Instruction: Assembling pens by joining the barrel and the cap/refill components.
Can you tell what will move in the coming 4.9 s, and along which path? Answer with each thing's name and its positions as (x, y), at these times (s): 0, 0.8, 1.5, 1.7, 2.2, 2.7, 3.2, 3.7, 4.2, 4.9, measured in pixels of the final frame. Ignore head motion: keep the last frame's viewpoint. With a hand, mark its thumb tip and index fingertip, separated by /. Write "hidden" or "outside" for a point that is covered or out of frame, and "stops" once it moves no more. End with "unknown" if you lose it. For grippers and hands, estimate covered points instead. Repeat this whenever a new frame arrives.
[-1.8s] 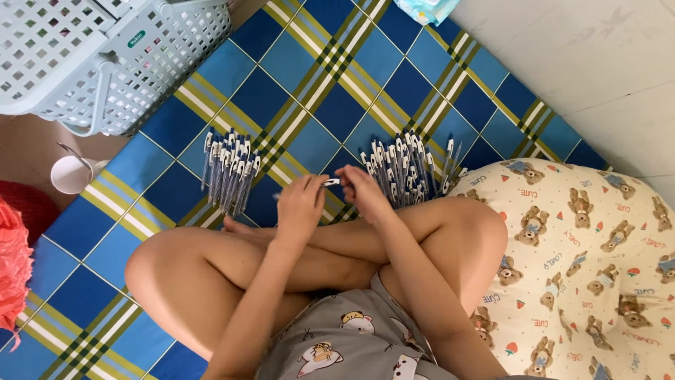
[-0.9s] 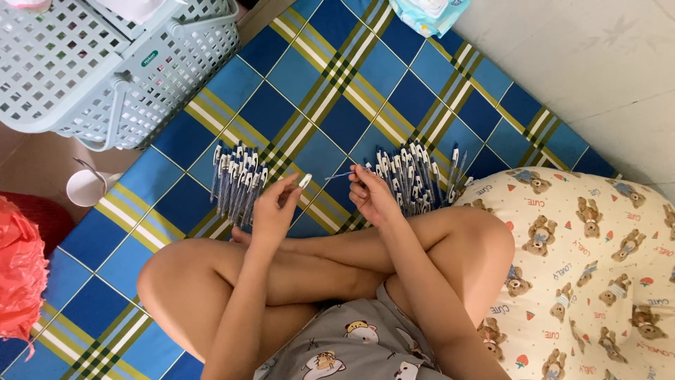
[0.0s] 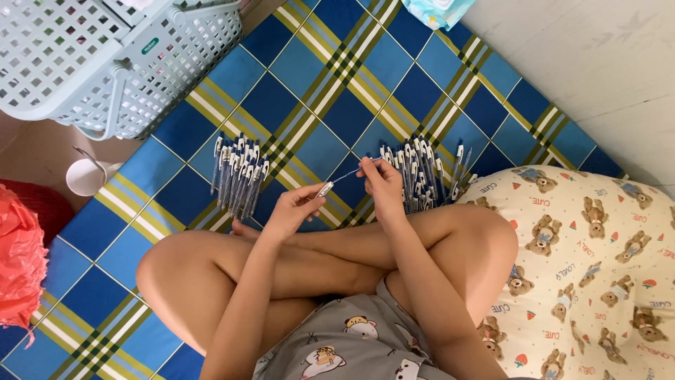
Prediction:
clear pen with white clip: (316, 195) (323, 199) (320, 203) (272, 175) (261, 175) hidden hidden hidden hidden hidden
clear pen with white clip: hidden hidden hidden hidden (373, 168) (331, 189) (329, 190) (326, 189) (325, 189) (297, 167)
thin blue ink refill: (351, 173) (341, 185) hidden hidden hidden hidden hidden hidden hidden hidden
left hand: (323, 200)/(325, 186) (331, 202)/(334, 189) (323, 206)/(329, 196) (276, 178)/(277, 173) (269, 166)/(262, 151) (336, 198)/(334, 176) (332, 195)/(334, 186) (328, 193)/(331, 186) (328, 194)/(331, 185) (307, 167)/(314, 164)
right hand: (366, 158)/(359, 167) (354, 169)/(342, 171) (331, 182)/(345, 214) (364, 169)/(372, 168) (370, 167)/(375, 164) (338, 170)/(339, 176) (370, 154)/(362, 157) (376, 150)/(370, 151) (383, 149)/(377, 149) (338, 169)/(326, 166)

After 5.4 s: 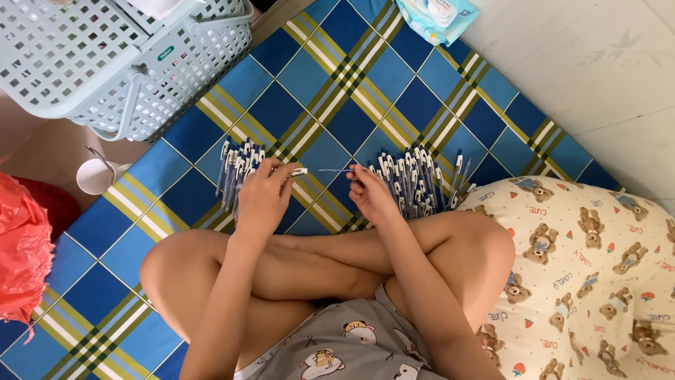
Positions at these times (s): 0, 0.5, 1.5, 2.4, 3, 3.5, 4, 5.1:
clear pen with white clip: (283, 174) (301, 200) (316, 201) (321, 200) (321, 198) (278, 182) (264, 180) hidden
clear pen with white clip: hidden hidden hidden hidden hidden hidden (376, 178) (344, 188)
left hand: (291, 177)/(295, 167) (300, 190)/(306, 178) (320, 203)/(322, 193) (325, 203)/(326, 192) (322, 202)/(323, 191) (281, 187)/(285, 183) (275, 171)/(270, 161) (341, 195)/(345, 185)
right hand: (358, 166)/(348, 166) (359, 165)/(350, 173) (356, 170)/(346, 169) (354, 169)/(351, 166) (340, 176)/(339, 173) (363, 177)/(373, 178) (378, 185)/(383, 180) (352, 165)/(350, 171)

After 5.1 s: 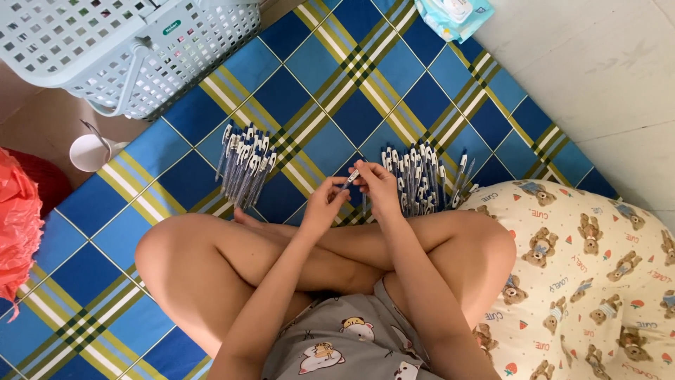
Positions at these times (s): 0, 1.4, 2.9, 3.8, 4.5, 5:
clear pen with white clip: (347, 183) (317, 171) (293, 167) (319, 166) (324, 170) (324, 170)
left hand: (344, 189)/(348, 179) (324, 169)/(327, 167) (297, 168)/(300, 167) (329, 173)/(329, 169) (337, 178)/(339, 171) (338, 178)/(340, 171)
right hand: (357, 159)/(355, 165) (349, 164)/(338, 166) (374, 160)/(364, 157) (376, 151)/(370, 146) (381, 149)/(375, 144) (382, 147)/(374, 144)

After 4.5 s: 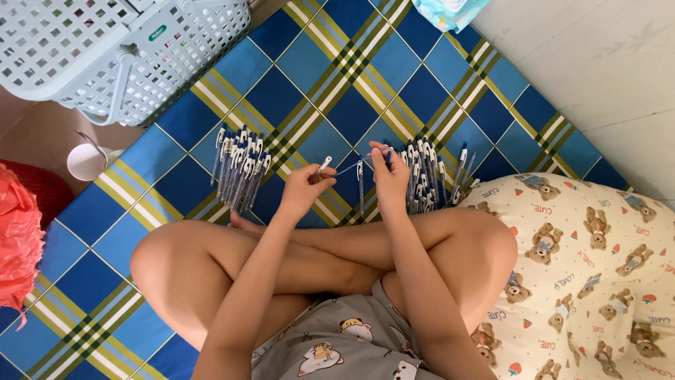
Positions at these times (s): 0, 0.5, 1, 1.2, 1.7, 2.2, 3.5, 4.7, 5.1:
clear pen with white clip: (320, 171) (320, 170) (322, 172) (325, 174) (329, 176) (329, 176) (261, 167) hidden hidden
clear pen with white clip: (361, 188) (361, 188) (361, 188) (361, 188) (361, 188) (361, 188) (343, 181) (331, 182) (315, 172)
left hand: (333, 178)/(335, 171) (335, 178)/(336, 171) (338, 179)/(336, 171) (332, 171)/(335, 163) (335, 174)/(338, 168) (336, 175)/(339, 169) (272, 152)/(265, 136) (336, 184)/(339, 177) (323, 169)/(328, 165)
right hand: (377, 148)/(370, 142) (377, 146)/(369, 142) (359, 156)/(355, 152) (376, 150)/(378, 142) (356, 154)/(352, 147) (364, 155)/(356, 155) (343, 188)/(350, 169) (384, 144)/(378, 145) (342, 162)/(329, 171)

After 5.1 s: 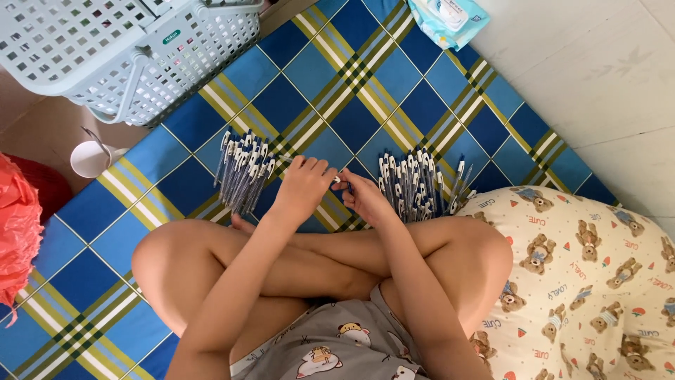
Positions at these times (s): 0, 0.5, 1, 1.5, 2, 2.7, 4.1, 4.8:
clear pen with white clip: (319, 177) (298, 162) (298, 186) (302, 180) (309, 187) (316, 190) (251, 173) hidden
clear pen with white clip: hidden hidden hidden hidden hidden hidden (390, 173) (360, 179)
thin blue ink refill: hidden (336, 173) (346, 161) (353, 169) (348, 172) (339, 176) hidden hidden
left hand: (326, 175)/(331, 171) (309, 162)/(316, 160) (296, 177)/(304, 169) (307, 180)/(307, 167) (313, 188)/(317, 176) (321, 192)/(325, 181) (256, 169)/(256, 164) (331, 187)/(332, 171)
right hand: (344, 169)/(332, 177) (347, 178)/(339, 172) (363, 162)/(354, 160) (373, 156)/(359, 170) (362, 161)/(354, 171) (359, 163)/(351, 166) (380, 173)/(391, 169) (355, 171)/(364, 159)

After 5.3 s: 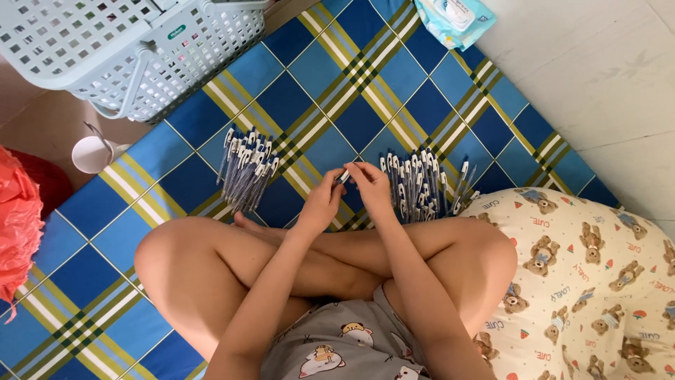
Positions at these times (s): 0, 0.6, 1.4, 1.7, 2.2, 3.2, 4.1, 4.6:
clear pen with white clip: (340, 182) (335, 187) (290, 174) (296, 178) (300, 177) (316, 188) (324, 191) (322, 192)
thin blue ink refill: hidden hidden (337, 171) (342, 168) (359, 163) (351, 172) (344, 177) hidden
left hand: (339, 186)/(345, 172) (337, 189)/(342, 182) (300, 172)/(307, 167) (303, 176)/(310, 167) (303, 168)/(310, 160) (326, 188)/(328, 179) (331, 193)/(334, 184) (330, 193)/(334, 184)
right hand: (348, 163)/(345, 167) (379, 161)/(370, 160) (355, 171)/(348, 164) (363, 164)/(357, 161) (370, 159)/(365, 161) (368, 156)/(361, 163) (357, 164)/(348, 166) (341, 176)/(342, 195)

